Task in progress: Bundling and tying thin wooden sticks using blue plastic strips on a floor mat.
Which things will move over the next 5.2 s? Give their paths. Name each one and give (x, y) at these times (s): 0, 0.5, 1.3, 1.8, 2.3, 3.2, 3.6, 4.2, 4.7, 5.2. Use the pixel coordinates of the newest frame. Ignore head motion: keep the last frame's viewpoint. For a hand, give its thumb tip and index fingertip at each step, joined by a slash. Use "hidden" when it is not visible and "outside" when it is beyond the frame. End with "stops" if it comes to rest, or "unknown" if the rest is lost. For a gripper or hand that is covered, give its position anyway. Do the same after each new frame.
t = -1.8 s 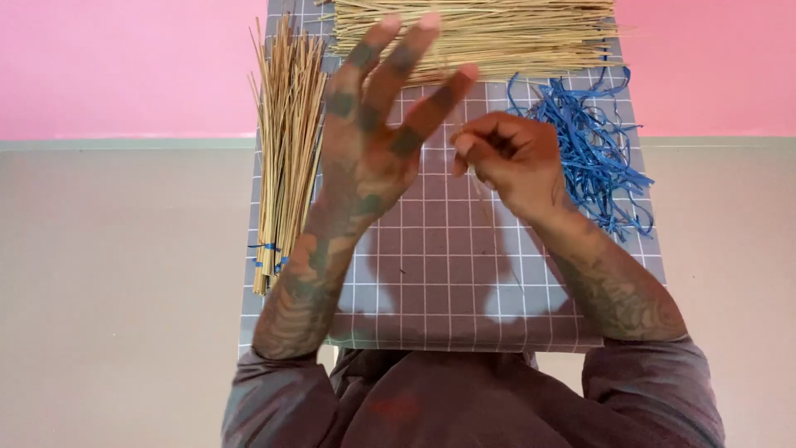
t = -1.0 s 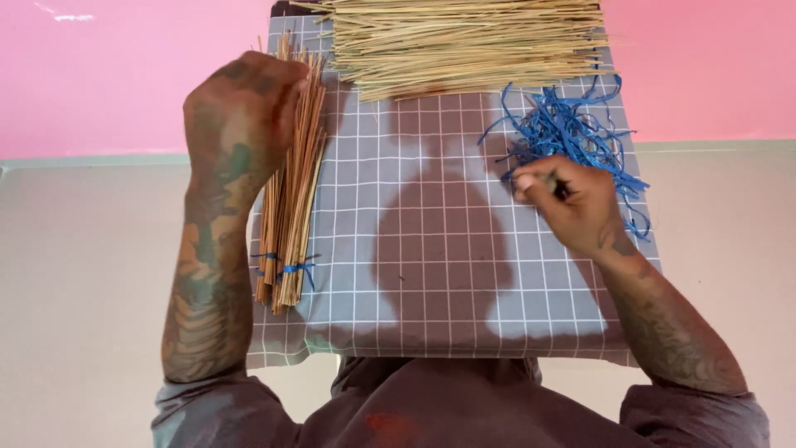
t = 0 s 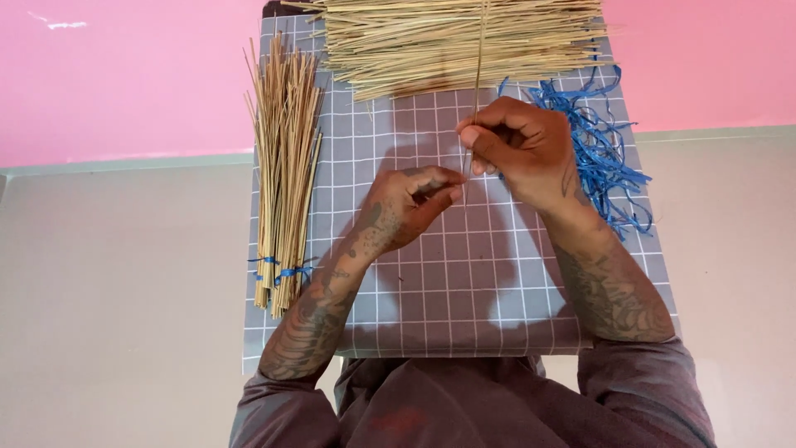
small bunch of thin wooden sticks: (475, 112) (430, 137) (427, 173) (430, 178) (419, 173) (410, 173) stops
left hand: (456, 191)/(461, 186) (425, 88)/(434, 84) (404, 125)/(400, 113) (401, 124)/(395, 111) (397, 120)/(398, 110) (396, 118)/(378, 91) (397, 116)/(381, 89) (398, 118)/(383, 93) (398, 118)/(386, 96) (399, 119)/(402, 104)
right hand: (467, 129)/(464, 126) (434, 160)/(433, 158) (476, 80)/(478, 72) (477, 83)/(476, 73) (485, 41)/(486, 34) (482, 60)/(474, 56) (508, 68)/(511, 63) (470, 65)/(471, 59) (476, 63)/(469, 41) (465, 50)/(464, 43)

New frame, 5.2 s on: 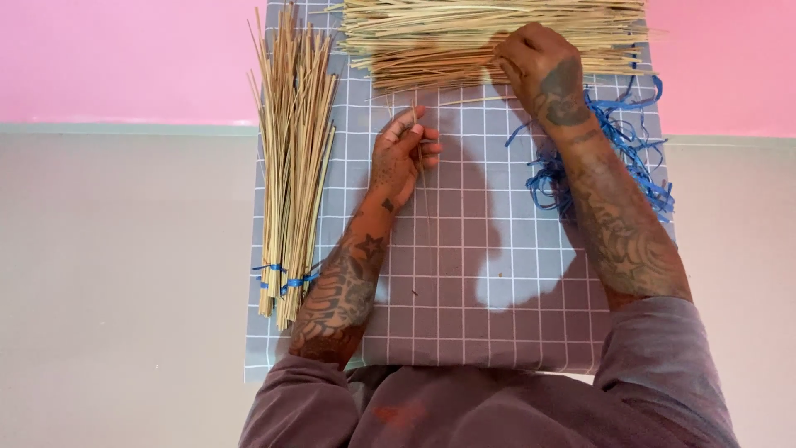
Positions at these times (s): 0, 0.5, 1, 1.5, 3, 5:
small bunch of thin wooden sticks: (424, 187) (424, 195) (435, 205) (430, 203) stops
left hand: (418, 126)/(422, 108) (411, 121)/(419, 105) (406, 121)/(414, 105) (402, 117)/(410, 101) (397, 114)/(411, 103) (399, 111)/(412, 103)
right hand: (498, 60)/(498, 52) (442, 161)/(433, 162) (439, 202)/(434, 203) (494, 76)/(489, 61) (431, 154)/(428, 139) unknown

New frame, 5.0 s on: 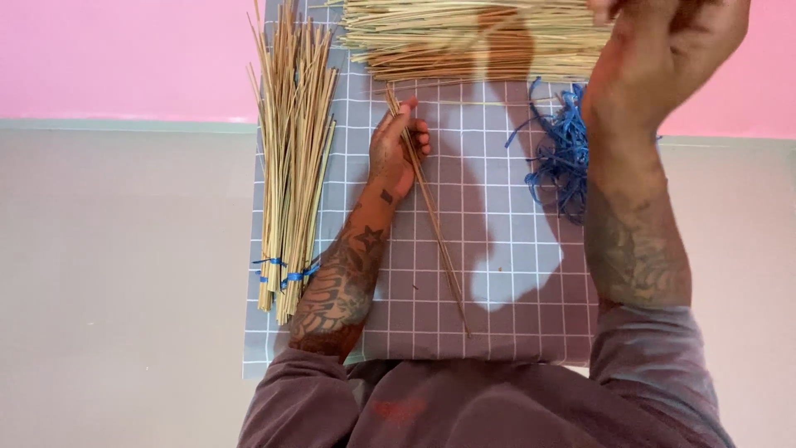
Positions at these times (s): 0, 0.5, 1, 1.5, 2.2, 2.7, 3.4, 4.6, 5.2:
small bunch of thin wooden sticks: (429, 205) (430, 207) (431, 209) (443, 208) (446, 195) (443, 195) (437, 205) stops
left hand: (401, 106)/(415, 99) (402, 106)/(410, 104) (407, 108)/(413, 104) (386, 107)/(404, 108) (370, 111)/(404, 109) (382, 109)/(404, 106) (388, 108)/(400, 114) (379, 106)/(408, 105) (399, 110)/(411, 102)

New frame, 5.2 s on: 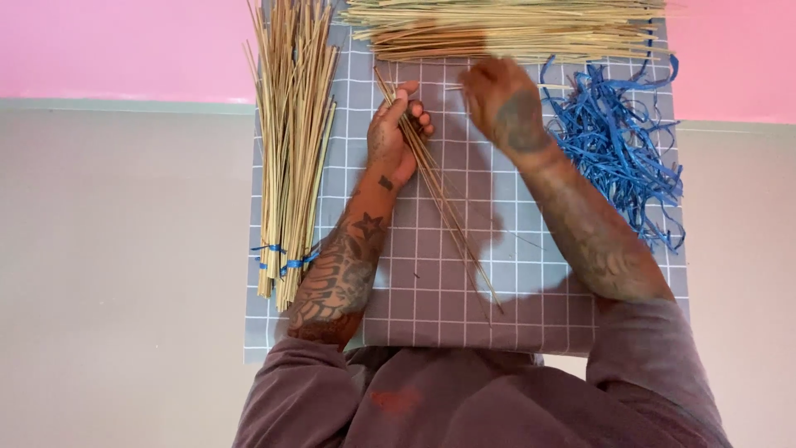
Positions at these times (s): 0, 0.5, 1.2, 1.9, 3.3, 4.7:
left hand: (400, 91)/(412, 82) (400, 87)/(414, 80) (398, 89)/(417, 86) (379, 85)/(415, 84) stops
right hand: (466, 81)/(465, 80) (478, 47)/(482, 41) (470, 126)/(456, 131) (461, 198)/(449, 198) (484, 48)/(485, 49) outside

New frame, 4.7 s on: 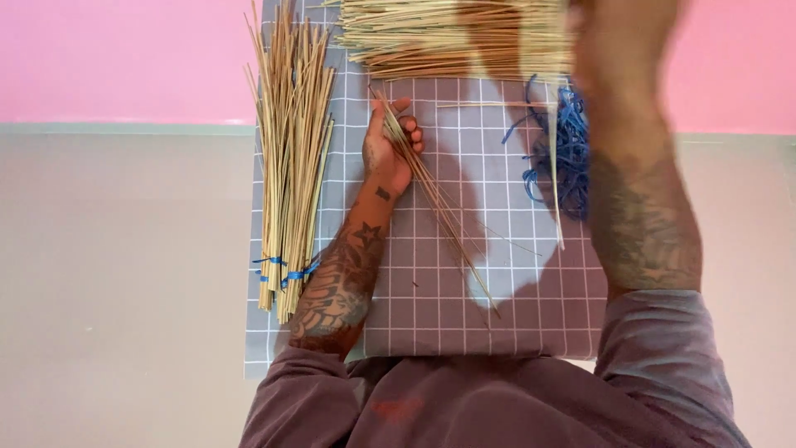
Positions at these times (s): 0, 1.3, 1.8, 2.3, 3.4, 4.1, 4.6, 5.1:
left hand: (371, 102)/(405, 100) (385, 105)/(406, 102) (384, 106)/(406, 103) (382, 104)/(405, 101) (395, 107)/(408, 103) (395, 108)/(408, 105) (392, 106)/(407, 103) (373, 101)/(405, 102)
right hand: (510, 13)/(517, 12) (490, 68)/(493, 60) (490, 38)/(485, 30) (450, 125)/(444, 118) (489, 75)/(486, 66) (489, 67)/(491, 54) (471, 67)/(472, 62) (423, 144)/(421, 133)

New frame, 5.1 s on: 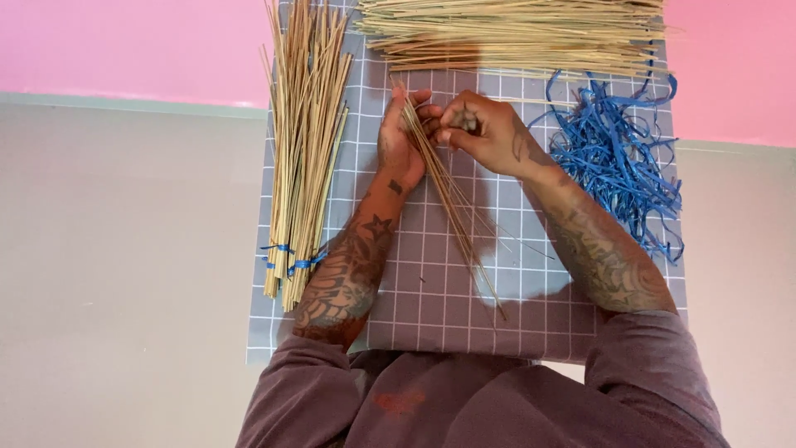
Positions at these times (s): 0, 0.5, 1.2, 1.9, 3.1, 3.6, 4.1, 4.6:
right hand: (441, 137)/(440, 126) (444, 152)/(442, 147) (507, 71)/(509, 62) (540, 40)/(543, 32) (508, 75)/(504, 67) (509, 68)/(514, 57) outside (486, 157)/(484, 163)

